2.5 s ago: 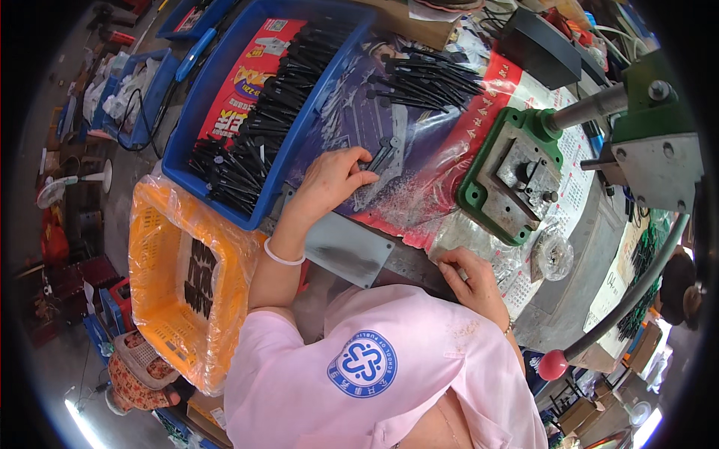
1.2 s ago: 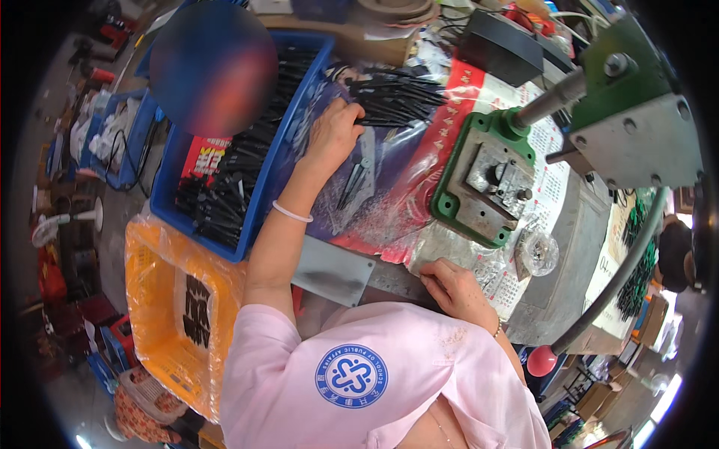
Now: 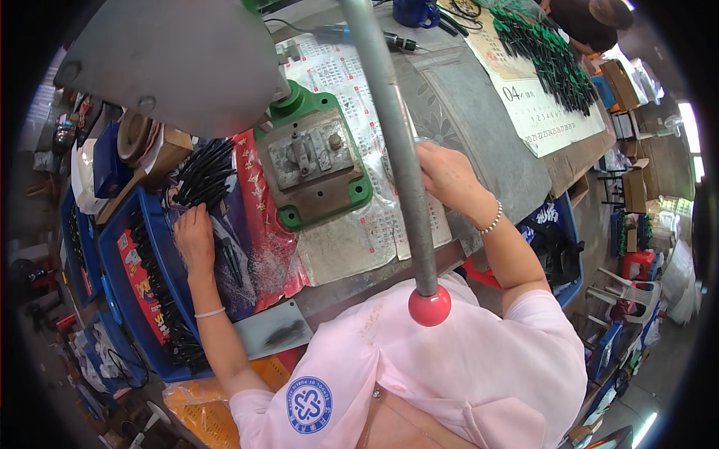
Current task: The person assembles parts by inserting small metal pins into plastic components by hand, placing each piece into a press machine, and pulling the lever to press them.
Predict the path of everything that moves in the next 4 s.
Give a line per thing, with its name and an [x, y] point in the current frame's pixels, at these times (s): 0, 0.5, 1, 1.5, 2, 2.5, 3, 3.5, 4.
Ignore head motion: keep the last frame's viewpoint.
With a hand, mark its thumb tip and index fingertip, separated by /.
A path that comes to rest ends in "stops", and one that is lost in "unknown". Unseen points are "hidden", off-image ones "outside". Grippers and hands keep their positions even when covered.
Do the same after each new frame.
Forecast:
black plastic stick component: hidden [221, 245] [288, 260] [298, 253] [289, 230] [295, 232] [294, 233] [296, 230] [316, 226]
small metal pin: hidden hidden hidden hidden hidden hidden [412, 157] [398, 176] [330, 222]
left hand: [205, 214]/[202, 204] [222, 251]/[215, 242] [300, 261]/[300, 251] [308, 251]/[305, 242] [301, 234]/[311, 229] [306, 238]/[315, 229] [305, 235]/[321, 226] [304, 232]/[322, 223] [299, 228]/[315, 217]
right hand: [417, 168]/[416, 162] [413, 168]/[414, 162] [404, 167]/[404, 161] [400, 169]/[400, 161] [414, 151]/[416, 150] [419, 159]/[413, 146] [418, 146]/[418, 144] [399, 172]/[403, 171] [335, 219]/[337, 216]

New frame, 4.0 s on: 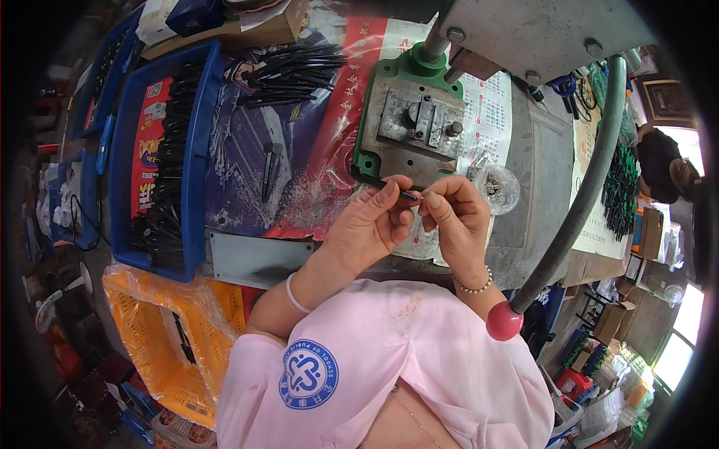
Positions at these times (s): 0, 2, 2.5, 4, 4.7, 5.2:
metal press lever with red ball knob: [584, 202] [584, 202] [584, 202] [591, 197] [559, 156] [592, 207]
black plastic stick component: [399, 191] [406, 85] [413, 85] [430, 97] [435, 96] [415, 68]
left hand: [382, 182]/[402, 181] [408, 101]/[410, 104] [413, 102]/[414, 105] [422, 112]/[417, 108] [430, 108]/[425, 102] [416, 90]/[408, 89]
right hand: [430, 197]/[427, 194] [398, 224]/[403, 218] [395, 224]/[398, 217] [537, 345]/[506, 311] [487, 231]/[481, 238] [551, 313]/[500, 305]

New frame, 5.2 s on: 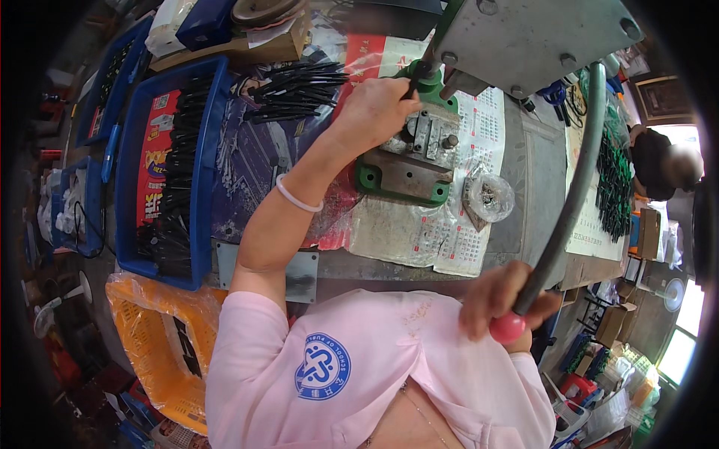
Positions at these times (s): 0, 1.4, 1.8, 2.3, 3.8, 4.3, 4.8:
metal press lever with red ball knob: [576, 200] [569, 185] stops
black plastic stick component: [413, 85] [324, 178] [250, 180] [267, 181] stops
left hand: [414, 105]/[407, 105] [338, 183]/[351, 193] [264, 193]/[250, 188] [257, 191]/[249, 181] [339, 256]/[344, 242] [287, 294]/[296, 299] [302, 284]/[308, 287]
right hand: [547, 301]/[499, 298] [389, 223]/[387, 229] [374, 252]/[374, 253] [490, 381]/[371, 301] outside [415, 316]/[420, 292] [393, 294]/[388, 286]

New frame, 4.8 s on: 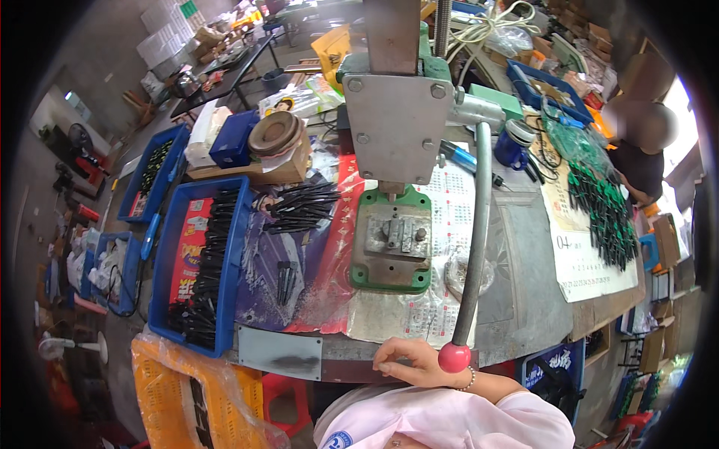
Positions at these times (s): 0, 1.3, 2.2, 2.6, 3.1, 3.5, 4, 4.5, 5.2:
black plastic stick component: hidden hidden hidden hidden [299, 248] [337, 306] [347, 318] [356, 322] [369, 277]
left hand: [315, 375]/[320, 379] [283, 360]/[286, 355] [286, 238]/[282, 232] [288, 243]/[284, 239] [286, 259]/[276, 263] [338, 311]/[336, 304] [356, 319]/[355, 314] [363, 324]/[364, 319] [372, 279]/[388, 278]
right hand: [382, 370]/[378, 364] [350, 355]/[347, 350] [367, 340]/[368, 336] [379, 346]/[377, 341] [479, 297]/[477, 289] [463, 277]/[464, 270] [456, 281]/[457, 277] [466, 278]/[468, 275] [419, 298]/[422, 307]

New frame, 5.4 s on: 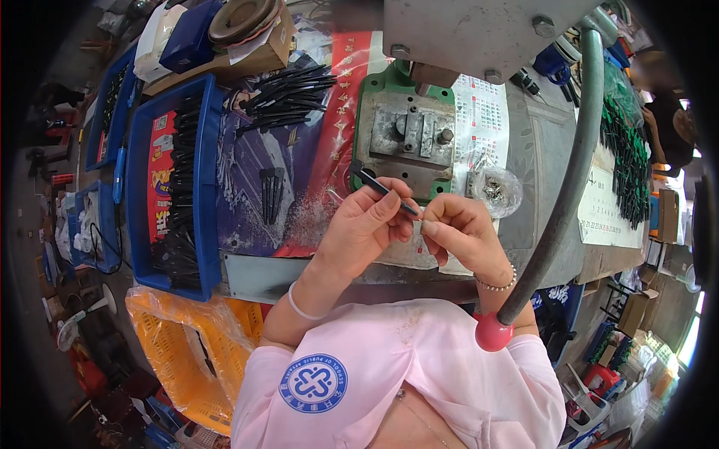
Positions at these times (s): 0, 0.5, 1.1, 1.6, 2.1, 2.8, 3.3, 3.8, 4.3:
black plastic stick component: [383, 191] [376, 192] [386, 193] [370, 195] [360, 112] [390, 96] [390, 92] [391, 91] [401, 97]
left hand: [385, 195]/[403, 188] [383, 202]/[396, 190] [403, 206]/[410, 200] [381, 192]/[402, 195] [377, 111]/[382, 113] [402, 108]/[402, 109] [403, 107]/[403, 109] [402, 108]/[403, 109] [402, 114]/[402, 112]
right hand: [428, 226]/[430, 232] [420, 230]/[428, 237] [431, 219]/[432, 223] [421, 211]/[427, 206] [420, 248]/[420, 238] [396, 278]/[395, 266] [394, 279]/[393, 266] [391, 277]/[390, 265] [406, 241]/[404, 228]

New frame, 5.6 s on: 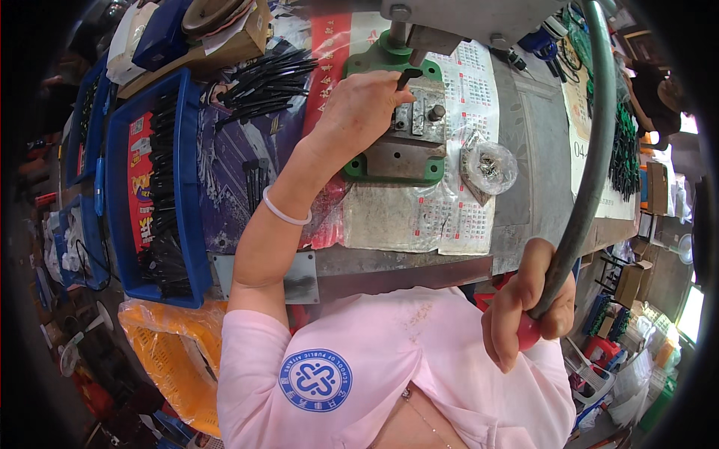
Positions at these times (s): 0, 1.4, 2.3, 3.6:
black plastic stick component: [403, 83] [238, 137] [275, 168] [239, 184]
left hand: [407, 94]/[401, 91] [240, 121]/[267, 141] [278, 161]/[297, 183] [253, 192]/[236, 187]
right hand: [565, 335]/[526, 293] [425, 222]/[418, 223] [374, 271]/[370, 260] [366, 261]/[362, 252]

